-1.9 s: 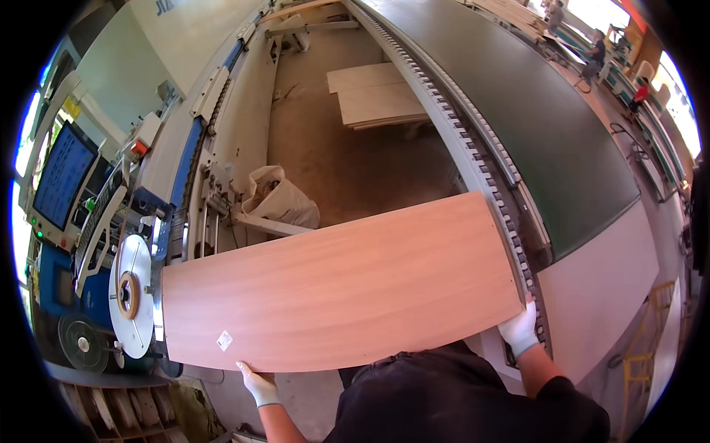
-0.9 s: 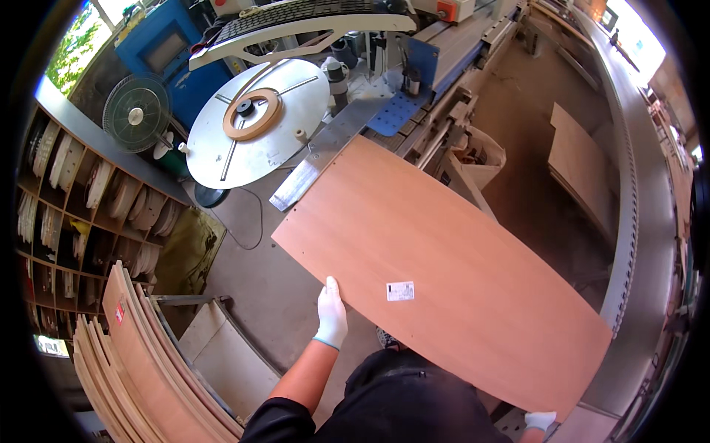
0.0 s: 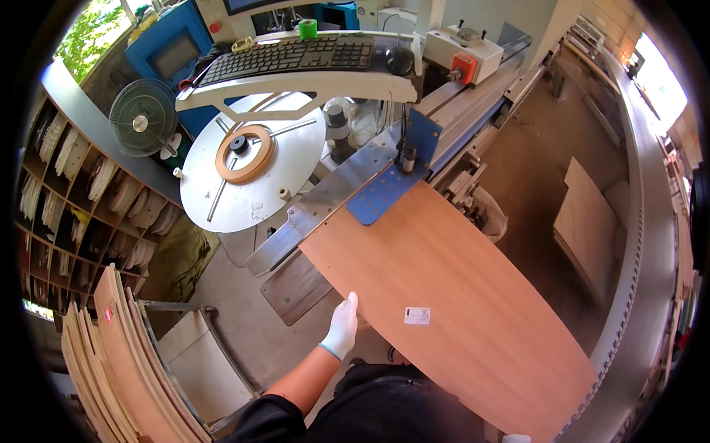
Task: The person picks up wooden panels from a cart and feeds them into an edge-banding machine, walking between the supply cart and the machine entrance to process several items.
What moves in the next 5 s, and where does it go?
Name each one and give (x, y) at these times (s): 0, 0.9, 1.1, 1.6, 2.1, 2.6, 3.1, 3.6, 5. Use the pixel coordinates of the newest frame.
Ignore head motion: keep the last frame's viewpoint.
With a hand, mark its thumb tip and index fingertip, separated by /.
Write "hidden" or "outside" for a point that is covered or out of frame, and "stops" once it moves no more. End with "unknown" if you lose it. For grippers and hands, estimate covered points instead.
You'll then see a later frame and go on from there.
wooden panel with white label: (460, 305) (594, 290) (601, 167) stops
wooden panel with red sticker: (131, 360) (131, 360) (131, 360) (131, 360) (131, 360) (131, 360) (131, 360) (149, 383) (163, 378)
left hand: (350, 291)/(362, 291) (326, 275)/(315, 255) (329, 273)/(314, 251) (324, 270)/(310, 247) (317, 268)/(300, 243) (346, 324)/(332, 307) (266, 428)/(272, 429) outside outside/(219, 439)
right hand: (533, 423)/(529, 413) (548, 344)/(546, 335) (516, 307)/(510, 303) (491, 364)/(490, 364) (460, 360)/(453, 368) (459, 339)/(458, 340) (421, 379)/(423, 375) (421, 368)/(420, 364) (380, 375)/(379, 373)

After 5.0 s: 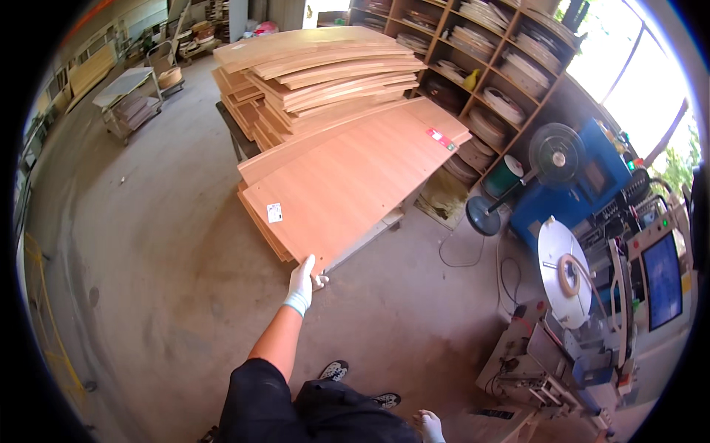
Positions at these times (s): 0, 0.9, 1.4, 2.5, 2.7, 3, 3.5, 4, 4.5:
wooden panel with red sticker: (355, 179) (389, 190) (387, 162) (391, 186) (415, 220) (446, 273) (475, 323) (496, 329) (511, 336)
left hand: (312, 253)/(317, 258) (219, 278)/(225, 283) (202, 265)/(209, 269) (222, 188)/(215, 194) (271, 165)/(263, 169) (350, 171)/(340, 170) (416, 203)/(398, 204) (430, 224)/(415, 225) (391, 243)/(385, 248)
right hand: (423, 410)/(419, 409) (416, 389)/(416, 391) (426, 340)/(427, 342) (453, 228)/(450, 241) (465, 277)/(456, 287) (480, 353)/(465, 358) (474, 421)/(463, 422) (504, 410)/(497, 413) (518, 403)/(513, 406)

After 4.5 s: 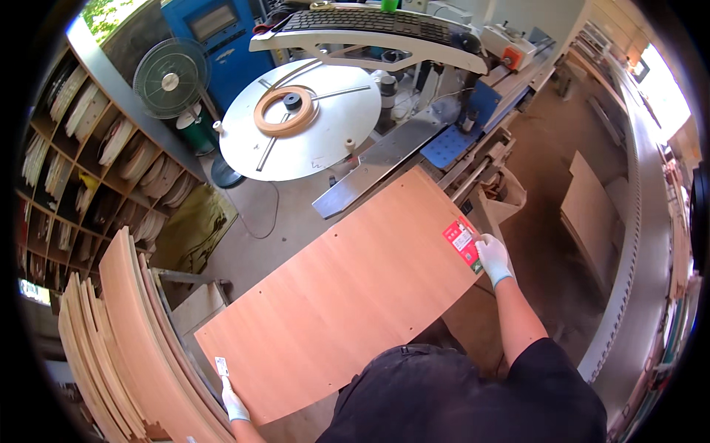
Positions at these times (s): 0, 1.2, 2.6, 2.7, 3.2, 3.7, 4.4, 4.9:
wooden panel with red sticker: (344, 293) (475, 191) (555, 157) (562, 154) (585, 123) (571, 127) (574, 112) (614, 101)
left hand: (222, 375)/(231, 368) (276, 388)/(285, 387) (369, 277)/(364, 288) (368, 261)/(350, 263) (336, 229)/(307, 236) stops
right hand: (477, 237)/(479, 239) (507, 187)/(504, 184) (507, 185)/(512, 163) (504, 183)/(512, 164) (489, 215)/(493, 196) (511, 183)/(515, 168) (514, 171)/(523, 156) (490, 263)/(498, 253)

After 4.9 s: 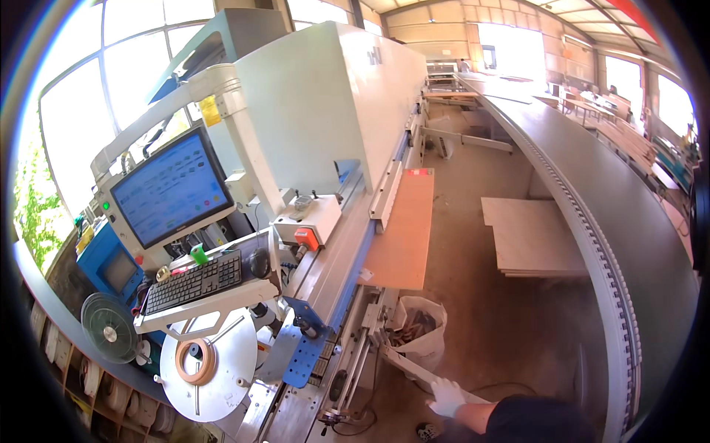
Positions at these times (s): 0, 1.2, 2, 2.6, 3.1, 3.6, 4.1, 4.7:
left hand: outside (261, 441)/outside (270, 437)/(255, 435) outside outside outside unknown
right hand: (432, 400)/(437, 385) (450, 408)/(455, 407) outside outside outside outside/(501, 442) outside unknown

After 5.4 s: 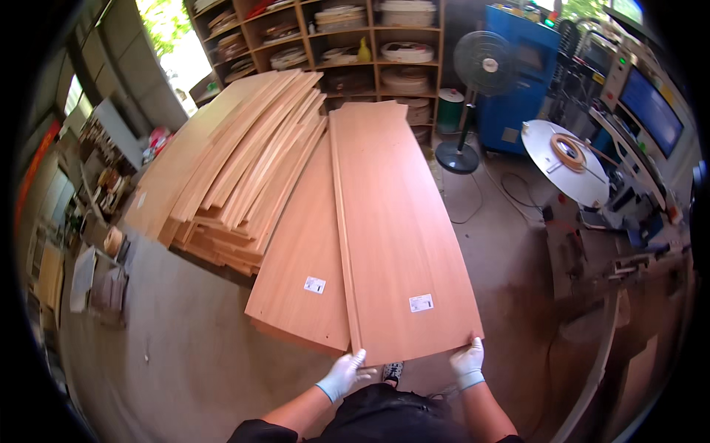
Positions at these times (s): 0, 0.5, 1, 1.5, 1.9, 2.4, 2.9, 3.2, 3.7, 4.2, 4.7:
grooved wooden panel with white label: (394, 227) (454, 267) (516, 321) (580, 363) (596, 364) (618, 329) (621, 306) (633, 302) (653, 326) (657, 350) hidden
left hand: (364, 347)/(372, 352) (389, 292)/(399, 296) (426, 295)/(431, 295) (517, 361)/(518, 361) (542, 367)/(539, 369) (561, 292)/(561, 300) (580, 279)/(575, 286) (594, 276)/(589, 284) (602, 268)/(599, 275) (585, 278)/(579, 288) (539, 355)/(529, 353)
right hand: (469, 329)/(463, 322) (500, 363)/(498, 361) (546, 406)/(533, 411) outside outside outside outside outside outside (607, 433)/(608, 441) unknown

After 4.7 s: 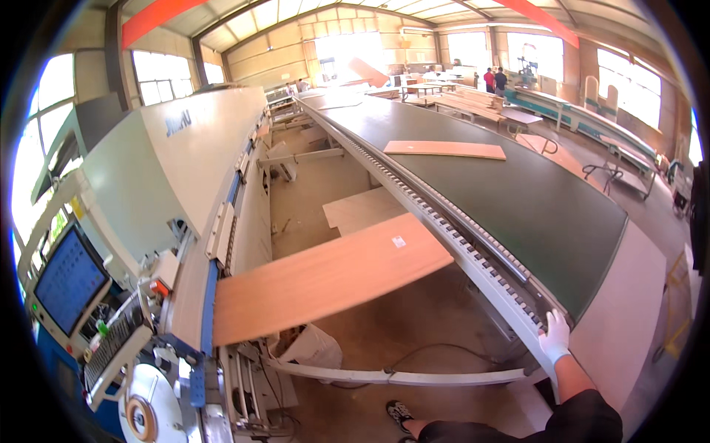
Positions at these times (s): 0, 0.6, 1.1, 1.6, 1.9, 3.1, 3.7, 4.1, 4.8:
long metal roller support rail: (438, 227) (469, 241) (487, 246) (503, 245) (503, 249) (493, 254) stops
left hand: outside outside (499, 377)/(490, 366) (548, 357)/(536, 361) (548, 355)/(538, 361) (549, 353)/(541, 360) (550, 355)/(541, 360) (547, 361)/(535, 362) (570, 289)/(567, 285)
right hand: (540, 330)/(549, 311) (557, 351)/(559, 355) (549, 366)/(552, 351) (580, 414)/(581, 404) (577, 415)/(577, 405) (570, 402)/(567, 395) (570, 401)/(569, 398) (569, 402)/(569, 397) (590, 375)/(577, 375)

